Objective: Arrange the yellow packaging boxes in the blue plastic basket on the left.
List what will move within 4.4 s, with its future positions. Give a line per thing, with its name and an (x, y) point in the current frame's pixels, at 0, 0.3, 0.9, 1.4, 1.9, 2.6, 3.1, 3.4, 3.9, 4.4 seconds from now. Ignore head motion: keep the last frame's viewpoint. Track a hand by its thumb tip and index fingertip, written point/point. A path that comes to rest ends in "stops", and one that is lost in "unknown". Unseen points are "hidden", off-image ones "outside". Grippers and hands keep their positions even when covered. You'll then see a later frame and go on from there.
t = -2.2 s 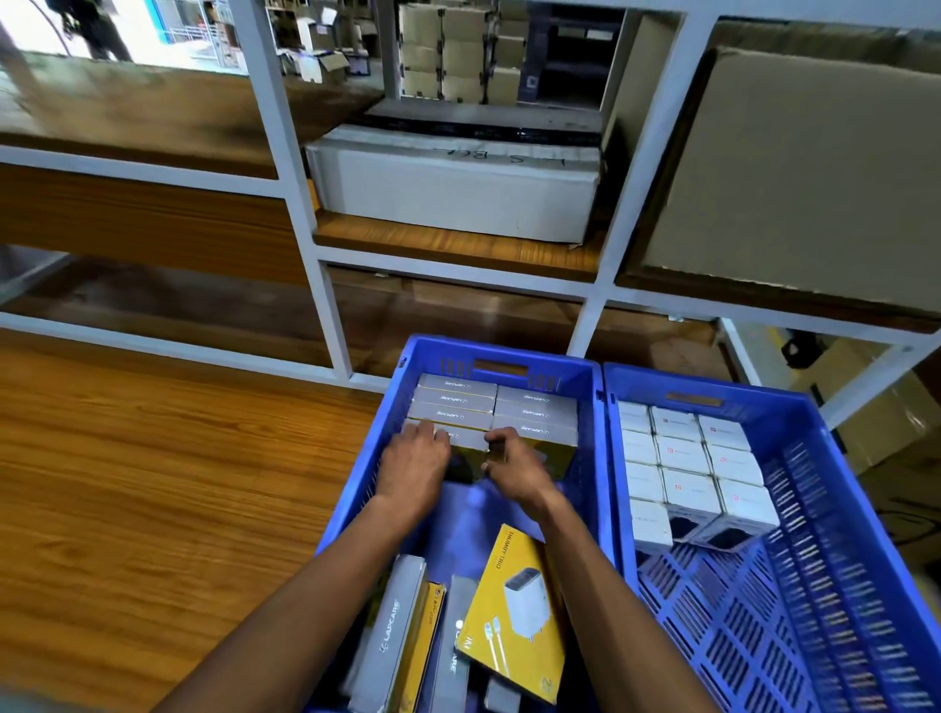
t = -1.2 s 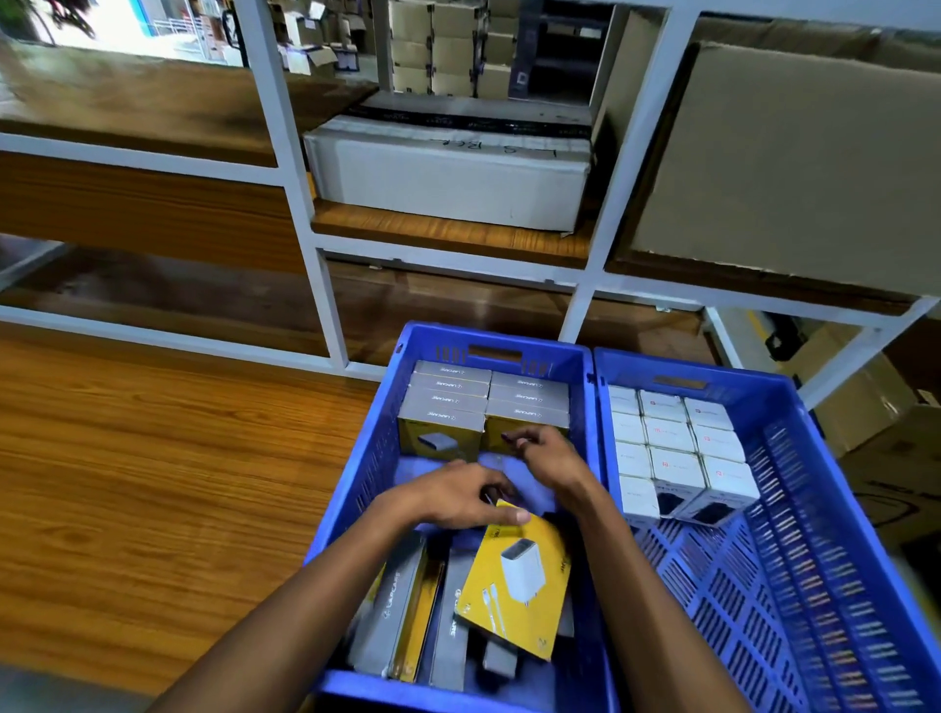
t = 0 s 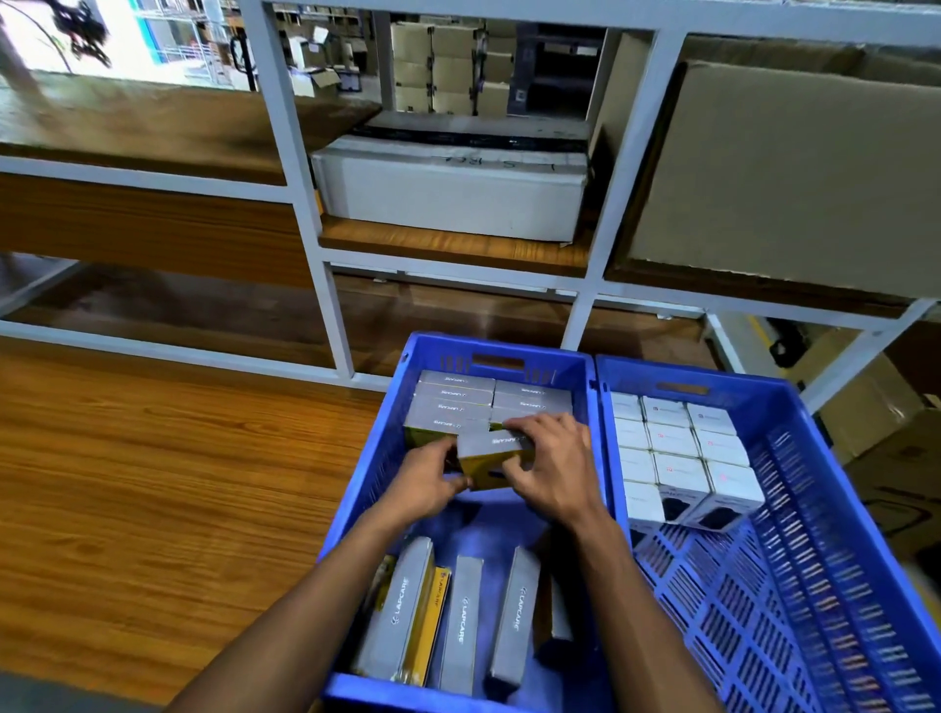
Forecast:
yellow and grey charger box: (494, 454) (512, 446) (516, 435) (510, 425) (518, 431) (528, 436) (535, 435) (544, 448) stops
yellow and grey charger box: (462, 623) (462, 623) (462, 623) (462, 623) (462, 623) (462, 623) (462, 623) (462, 623) (466, 599) (476, 472)
left hand: (470, 482)/(468, 448) (483, 465)/(484, 438) (484, 448)/(491, 419) (481, 438)/(485, 410) (482, 447)/(490, 418) (505, 501)/(516, 474) (504, 494)/(512, 476) (506, 511)/(505, 503) (488, 530)/(473, 517) (448, 423)/(452, 417)
right hand: (511, 462)/(508, 427) (535, 464)/(533, 436) (537, 456)/(540, 431) (532, 445)/(530, 414) (551, 472)/(540, 453) (538, 461)/(539, 456) (542, 463)/(541, 458) (531, 491)/(526, 471) (515, 471)/(522, 476) (506, 471)/(500, 455)

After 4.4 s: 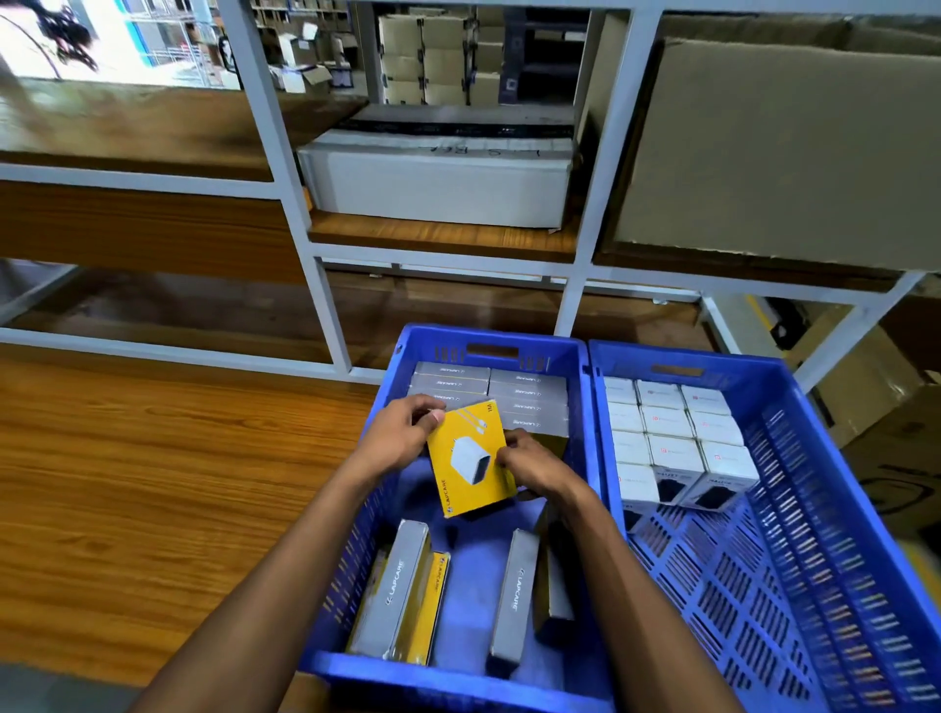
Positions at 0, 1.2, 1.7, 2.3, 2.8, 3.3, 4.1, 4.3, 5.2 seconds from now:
yellow and grey charger box: (470, 459) (455, 434) (455, 438) (443, 438) stops
yellow and grey charger box: (513, 600) (513, 600) (513, 600) (512, 600) (487, 570) (485, 456) (518, 420) (515, 418) (529, 447)
left hand: (441, 411)/(446, 406) (434, 447)/(446, 409) (438, 445)/(438, 430) (536, 557)/(513, 520) (508, 519)/(497, 500) (445, 442)/(446, 420) (492, 438)/(493, 399) (487, 434)/(493, 394) (486, 456)/(498, 431)
right hand: (501, 457)/(495, 441) (499, 496)/(479, 452) (499, 497)/(484, 451) (515, 458)/(497, 450) (521, 452)/(507, 445) (496, 408)/(491, 422) (568, 391)/(558, 396) (533, 397)/(553, 401) (558, 446)/(547, 439)

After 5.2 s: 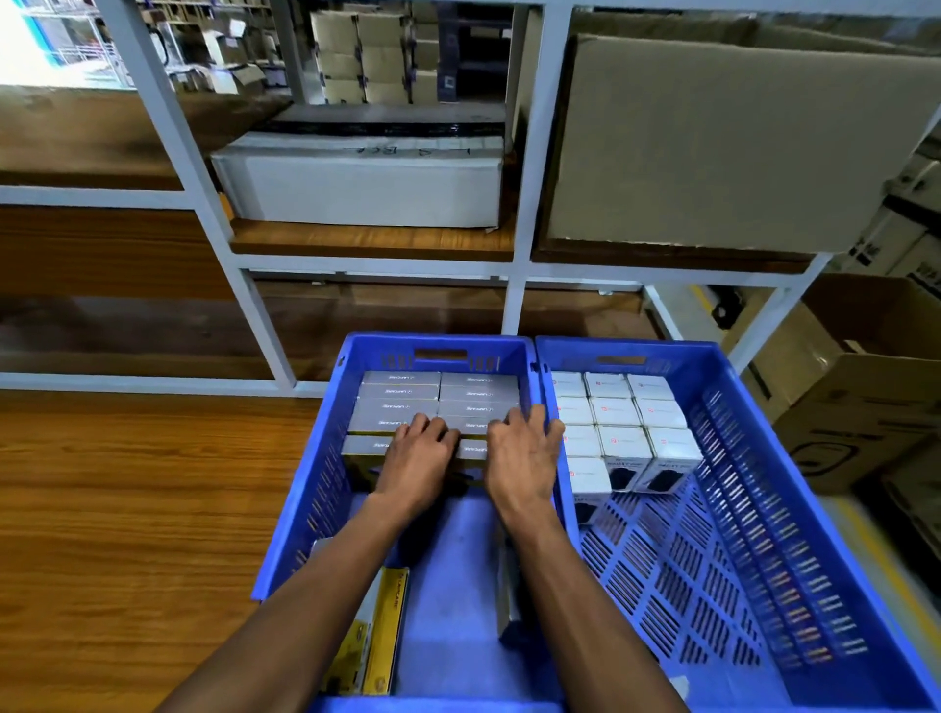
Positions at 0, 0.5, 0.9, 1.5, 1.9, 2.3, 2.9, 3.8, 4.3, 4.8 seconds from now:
yellow and grey charger box: (510, 591) (510, 591) (510, 591) (511, 583) (475, 575) (457, 537) (411, 460) (423, 439) (404, 453) (404, 473)
left hand: (439, 464)/(450, 438) (418, 497)/(405, 485) (409, 497)/(404, 471) (528, 576)/(497, 522) (470, 565)/(458, 488) (442, 511)/(440, 480) (395, 447)/(386, 416) (389, 431)/(378, 407) (370, 460)/(379, 415) (357, 476)/(364, 450)
right hand: (509, 447)/(498, 442) (485, 506)/(474, 490) (482, 507)/(474, 478) (484, 434)/(459, 427) (490, 435)/(465, 433) (477, 434)/(460, 442) (397, 481)/(418, 440) (469, 395)/(458, 409) (443, 454)/(441, 424) (433, 488)/(453, 462)

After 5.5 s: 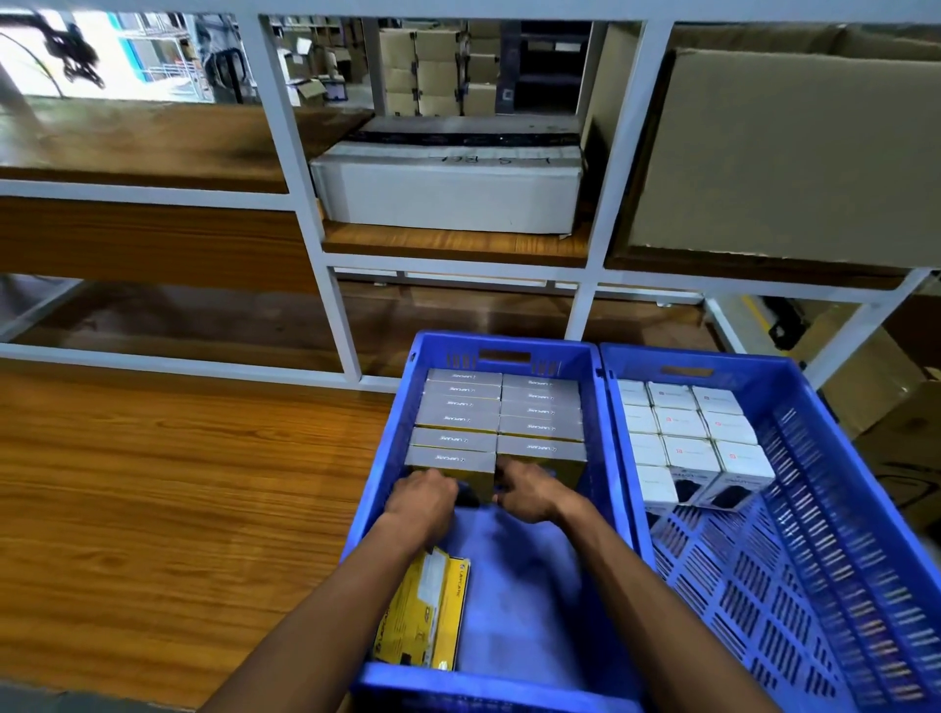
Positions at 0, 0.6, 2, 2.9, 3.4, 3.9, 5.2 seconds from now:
yellow and grey charger box: (410, 607) (410, 607) (477, 500) (504, 440) (525, 450) (521, 463) (537, 464)
left hand: (439, 501)/(455, 484) (458, 487)/(458, 482) (475, 443)/(483, 462) (482, 459)/(466, 403) (502, 468)/(475, 388) (502, 472)/(498, 434) (501, 468)/(500, 433)
right hand: (499, 501)/(496, 487) (500, 516)/(504, 514) (522, 499)/(515, 459) (524, 437)/(534, 409) (536, 425)/(558, 393) (552, 429)/(550, 412) (578, 462)/(557, 430)

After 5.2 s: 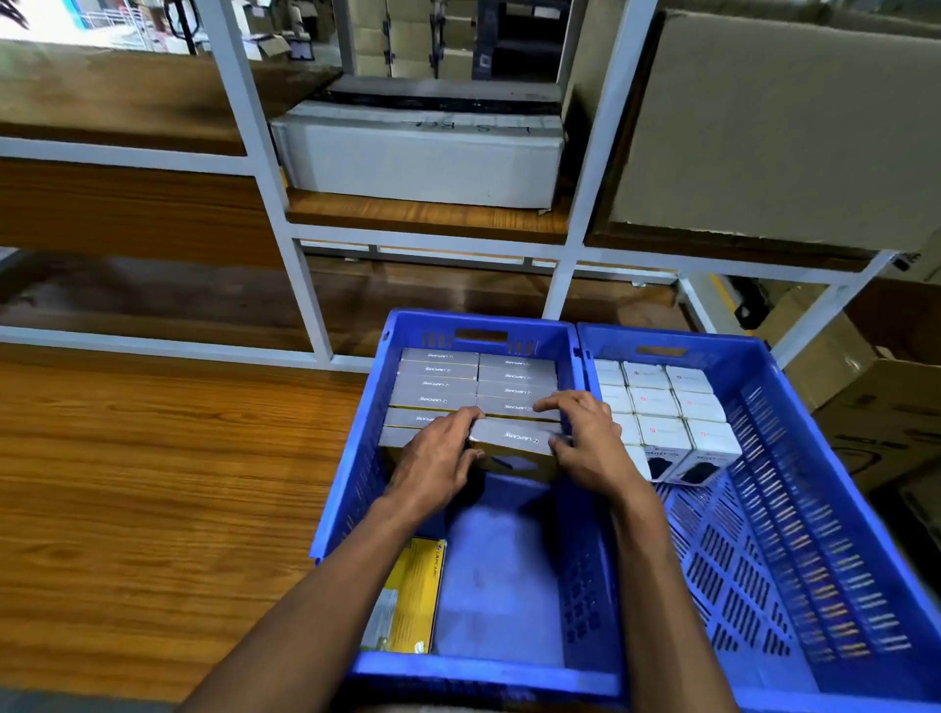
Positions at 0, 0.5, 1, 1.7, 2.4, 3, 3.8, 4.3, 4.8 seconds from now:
yellow and grey charger box: (515, 445) (508, 463) (522, 442) (517, 442) (530, 474) stops
yellow and grey charger box: (407, 597) (407, 597) (407, 597) (407, 597) (407, 597) (415, 601) (510, 462) (490, 428) (469, 388)
left hand: (479, 450)/(477, 414) (471, 448)/(467, 445) (481, 498)/(487, 478) (480, 498)/(485, 476) (442, 546)/(428, 520) (444, 578)/(438, 539) (453, 429)/(468, 405) (453, 405)/(457, 392) (435, 394)/(436, 391)
right hand: (556, 442)/(535, 410) (560, 455)/(547, 450) (520, 489)/(520, 474) (525, 502)/(527, 469) (475, 533)/(497, 535) (486, 546)/(494, 530) (508, 442)/(484, 447) (523, 400)/(487, 411) (506, 404)/(499, 387)

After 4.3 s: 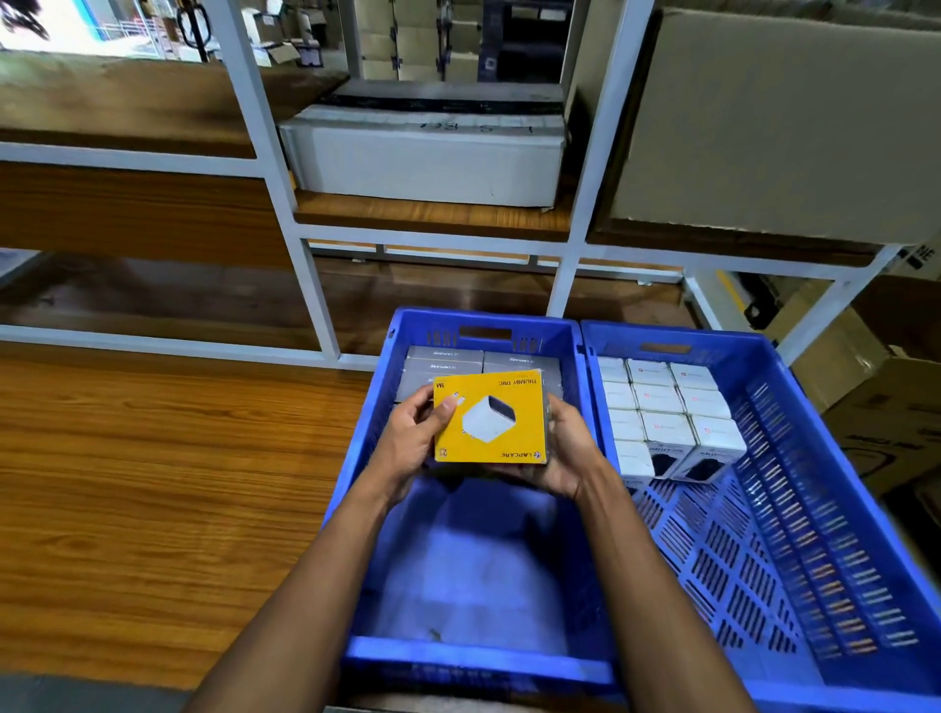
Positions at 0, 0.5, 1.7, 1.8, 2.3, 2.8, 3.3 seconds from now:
yellow and grey charger box: (490, 418) (471, 380) (474, 440) (474, 439) (470, 456) (437, 456) (428, 459)
left hand: (456, 399)/(460, 387) (439, 388)/(439, 386) (446, 402)/(443, 373) (447, 405)/(443, 376) (445, 458)/(446, 424) (440, 477)/(422, 450) (445, 499)/(443, 475)
right hand: (525, 394)/(490, 406) (507, 398)/(501, 382) (492, 449)/(509, 421) (493, 449)/(514, 421) (490, 466)/(521, 466) (487, 479)/(478, 475) (491, 474)/(476, 471)

